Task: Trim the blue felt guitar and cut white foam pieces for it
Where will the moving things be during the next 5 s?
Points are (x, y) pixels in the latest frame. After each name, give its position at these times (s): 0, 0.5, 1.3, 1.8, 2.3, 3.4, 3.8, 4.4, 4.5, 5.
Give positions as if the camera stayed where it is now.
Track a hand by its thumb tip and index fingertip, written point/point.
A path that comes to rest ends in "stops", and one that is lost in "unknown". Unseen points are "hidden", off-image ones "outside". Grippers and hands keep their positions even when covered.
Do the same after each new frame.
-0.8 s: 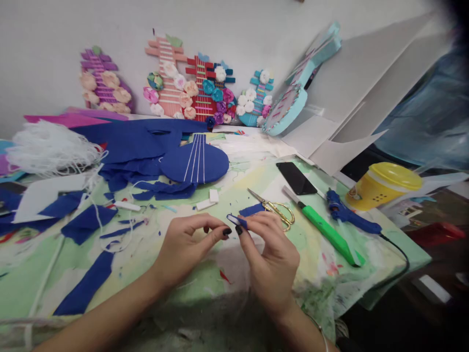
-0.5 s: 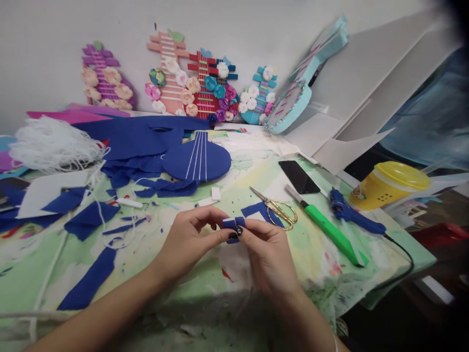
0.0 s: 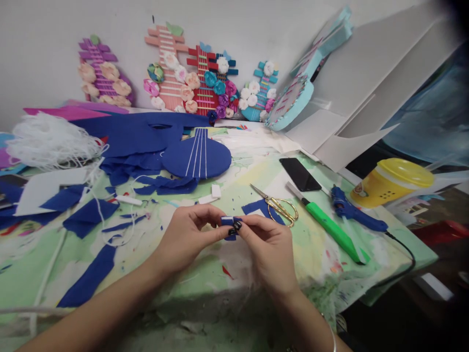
small blue felt piece folded over white foam: (231, 226) (228, 225) (229, 224) (224, 221) (228, 217) (227, 218) (227, 219) (227, 217) stops
blue hot glue gun: (350, 209) (350, 209) (350, 209) (350, 209) hidden (283, 249) (280, 248) (284, 250) (287, 249) (293, 252)
left hand: (234, 227)/(230, 225) (232, 225)/(228, 224) (230, 226)/(226, 224) (225, 220)/(220, 215) (225, 218)/(224, 213) (228, 225)/(225, 220) (228, 226)/(224, 221) (227, 223)/(223, 217) stops
right hand: (237, 225)/(234, 216) (237, 223)/(231, 215) (276, 206)/(269, 200) (365, 218)/(373, 209) unknown

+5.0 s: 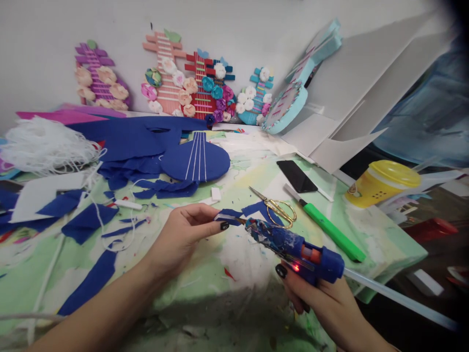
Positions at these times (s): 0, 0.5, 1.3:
blue hot glue gun: (295, 250) (302, 264) (335, 209)
left hand: (226, 224)/(223, 218) (225, 221)/(222, 213) (222, 216)/(221, 208)
right hand: (284, 270)/(288, 276) (295, 272)/(295, 258) (350, 218)/(345, 209)

